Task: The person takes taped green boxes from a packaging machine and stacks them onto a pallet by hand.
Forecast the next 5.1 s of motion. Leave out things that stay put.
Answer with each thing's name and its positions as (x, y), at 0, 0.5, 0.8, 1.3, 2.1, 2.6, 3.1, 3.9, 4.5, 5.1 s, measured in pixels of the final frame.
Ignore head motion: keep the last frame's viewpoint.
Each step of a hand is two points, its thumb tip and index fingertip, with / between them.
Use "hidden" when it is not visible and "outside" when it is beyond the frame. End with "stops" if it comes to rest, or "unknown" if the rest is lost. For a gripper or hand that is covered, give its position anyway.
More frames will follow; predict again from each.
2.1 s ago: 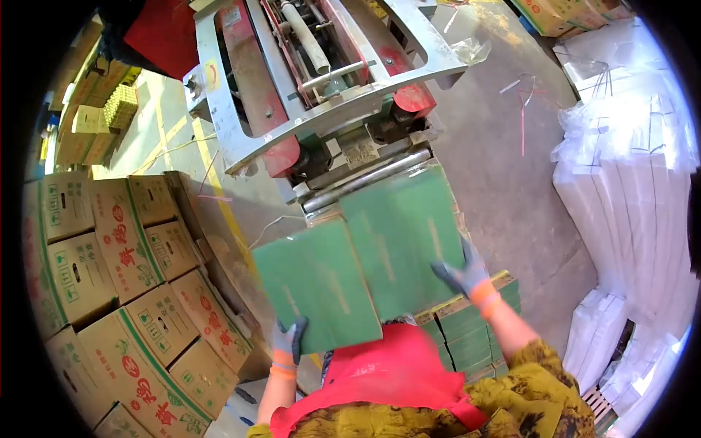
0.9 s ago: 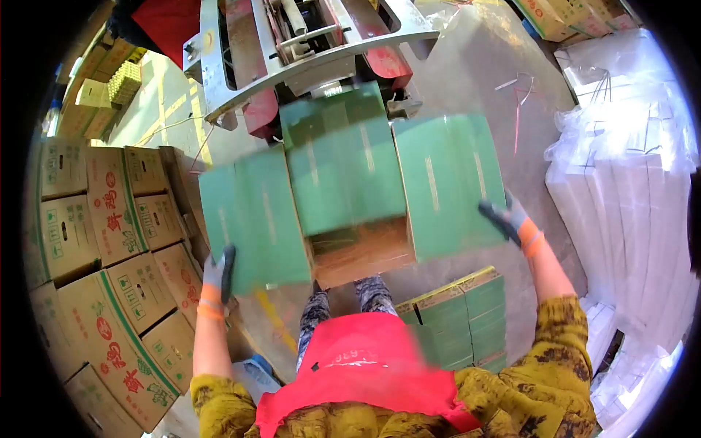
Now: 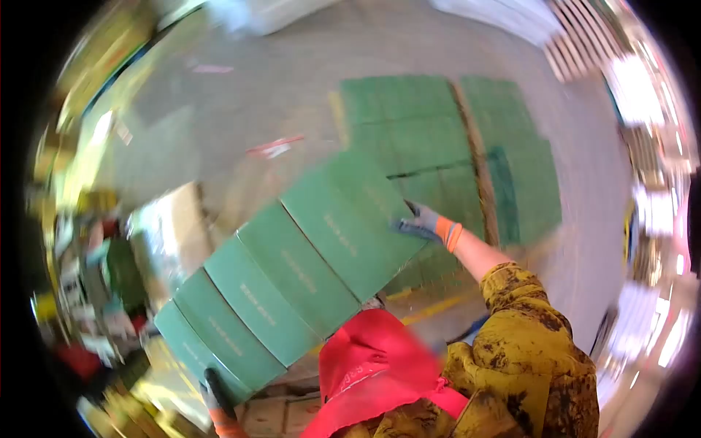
taped green box: (216, 342) (479, 188) (503, 178) (490, 168) hidden hidden hidden hidden hidden hidden
taped green box: (356, 222) (493, 272) (532, 244) (514, 235) hidden hidden hidden hidden hidden hidden
taped green box: (283, 283) (459, 231) (495, 215) (484, 202) hidden hidden hidden hidden hidden hidden
taped green box: hidden hidden hidden hidden (152, 301) (156, 337) (231, 391) (223, 371) (241, 421) (242, 422)
taped green box: hidden hidden hidden hidden hidden (93, 349) (93, 349) (154, 307) (116, 196) (108, 198)
left hand: (204, 372)/(204, 363) (434, 167)/(425, 160) (482, 147)/(473, 142) (470, 138)/(467, 130) (203, 312)/(153, 331) (194, 362)/(184, 365) (261, 419)/(264, 403) (240, 402)/(245, 393) outside/(270, 424) outside/(269, 428)
right hand: (394, 220)/(394, 199) (477, 301)/(479, 296) (506, 272)/(503, 270) (486, 261)/(486, 262) (340, 250)/(331, 230) (192, 318)/(183, 276) (127, 306)/(117, 263) (206, 274)/(198, 236) (171, 146)/(177, 138) (133, 149)/(148, 141)

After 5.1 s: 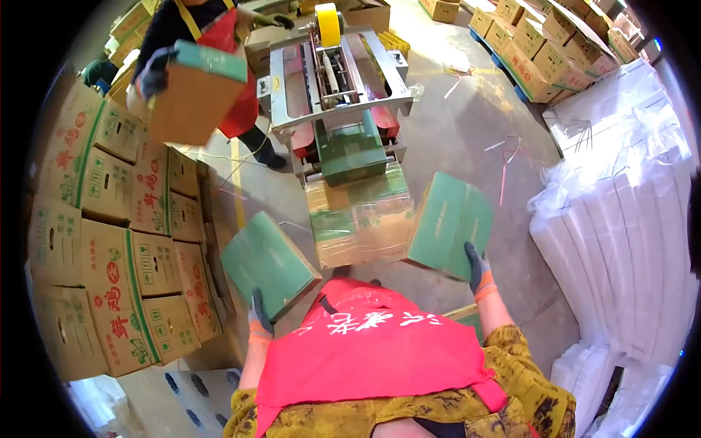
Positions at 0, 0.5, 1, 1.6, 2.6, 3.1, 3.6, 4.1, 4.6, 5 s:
taped green box: (268, 266) (291, 209) (273, 245) (400, 247) (421, 376) (408, 405) hidden hidden hidden hidden
taped green box: (449, 227) (420, 182) (426, 212) (408, 378) (344, 407) (351, 415) hidden hidden hidden hidden
taped green box: (352, 150) (352, 150) (348, 207) (421, 341) (379, 397) (377, 407) hidden hidden hidden hidden
taped green box: hidden hidden hidden hidden hidden hidden (389, 190) (362, 166) (389, 247) (323, 255)
left hand: (255, 289)/(265, 286) (273, 224)/(275, 226) (256, 263)/(261, 262) (386, 229)/(383, 222) (443, 364)/(442, 365) (397, 353)/(407, 353) (367, 253)/(362, 225) (377, 184)/(376, 183) (407, 212)/(405, 211) (298, 250)/(309, 247)
right hand: (469, 244)/(469, 238) (441, 195)/(444, 188) (448, 228)/(453, 217) (399, 394)/(405, 390) (334, 405)/(330, 404) (344, 381)/(340, 378) (439, 291)/(447, 283) (372, 168)/(391, 164) (368, 271)/(388, 263) (368, 295)/(374, 285)

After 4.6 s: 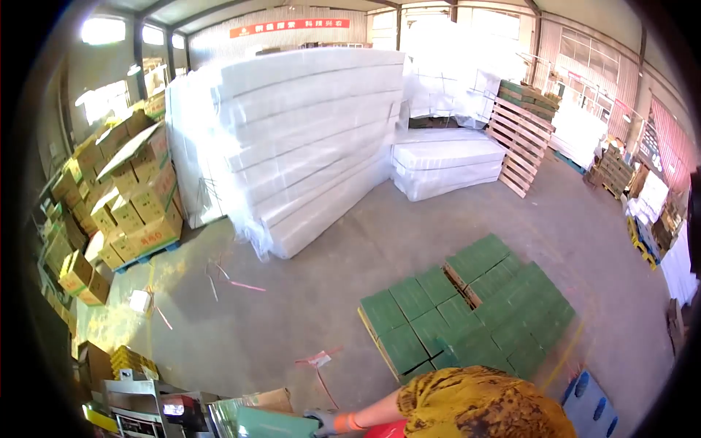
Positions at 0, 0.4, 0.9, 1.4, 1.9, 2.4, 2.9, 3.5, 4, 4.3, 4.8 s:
taped green box: (274, 424) outside outside outside outside outside outside outside (313, 422) (374, 374) (414, 358)
taped green box: hidden hidden outside (255, 435) (265, 418) (205, 388) (272, 388) (225, 393) (414, 351) (470, 418) (456, 423)
taped green box: hidden hidden hidden hidden outside outside outside outside (360, 370) (437, 386) (447, 388)
left hand: (244, 406)/(249, 404) outside outside outside outside outside outside outside outside (335, 374)/(333, 376) (397, 344)/(395, 343)
right hand: (309, 436)/(300, 418) outside/(314, 435) (206, 424)/(203, 398) (283, 427)/(273, 406) (288, 411)/(279, 395) (220, 374)/(222, 367) (284, 369)/(276, 358) (232, 372)/(230, 365) (443, 348)/(440, 338) (480, 431)/(483, 429) outside

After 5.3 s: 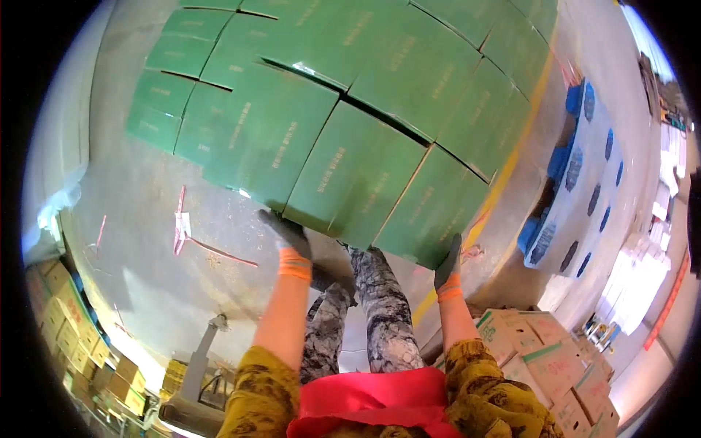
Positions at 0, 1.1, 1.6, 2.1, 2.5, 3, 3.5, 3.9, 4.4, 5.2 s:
taped green box: (268, 137) (256, 153) stops
taped green box: (432, 208) (407, 218) stops
taped green box: outside outside outside outside outside (563, 253) (576, 132) (583, 74) (614, 70) hidden
left hand: (258, 213)/(283, 192) (283, 354)/(289, 342) outside outside outside (634, 318)/(614, 287) (651, 124)/(624, 129) (632, 43)/(618, 61) unknown
right hand: (460, 241)/(452, 232) (356, 278)/(362, 244) outside outside outside (650, 205)/(643, 188) (609, 63)/(601, 60) outside outside outside

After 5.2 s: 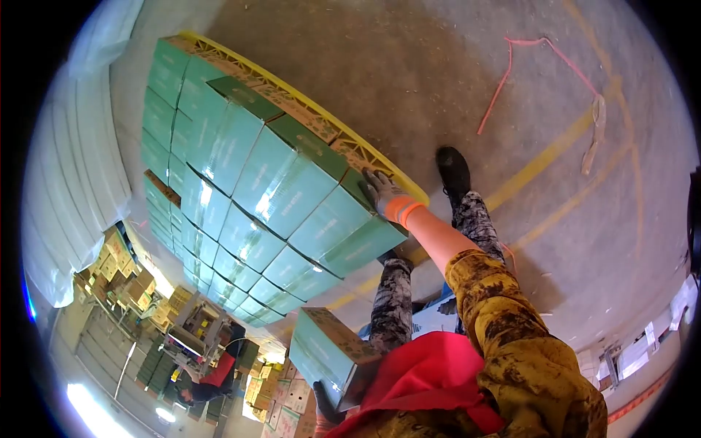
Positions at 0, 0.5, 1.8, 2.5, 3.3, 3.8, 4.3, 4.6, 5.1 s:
taped green box: hidden hidden hidden hidden (290, 394) (293, 373) (288, 366) (283, 366) (235, 374)
taped green box: hidden hidden hidden hidden (197, 394) hidden hidden hidden (175, 358)
right hand: (365, 190)/(364, 174) (323, 158)/(326, 137) (262, 107)/(254, 98) (412, 176)/(412, 169) (285, 358)/(282, 346) (261, 334)/(256, 327) (256, 324)/(254, 313) (241, 308)/(238, 301) (172, 350)/(171, 343)

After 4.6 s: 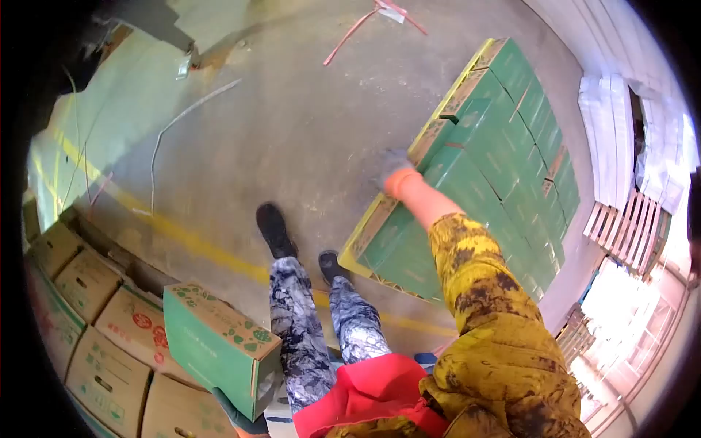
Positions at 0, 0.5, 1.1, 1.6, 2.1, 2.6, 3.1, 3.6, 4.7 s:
taped green box: (219, 348) (103, 306) hidden hidden (654, 139) (594, 208) (583, 212) (583, 212) hidden
taped green box: hidden hidden hidden (655, 74) (640, 173) (580, 234) (572, 237) (572, 237) hidden

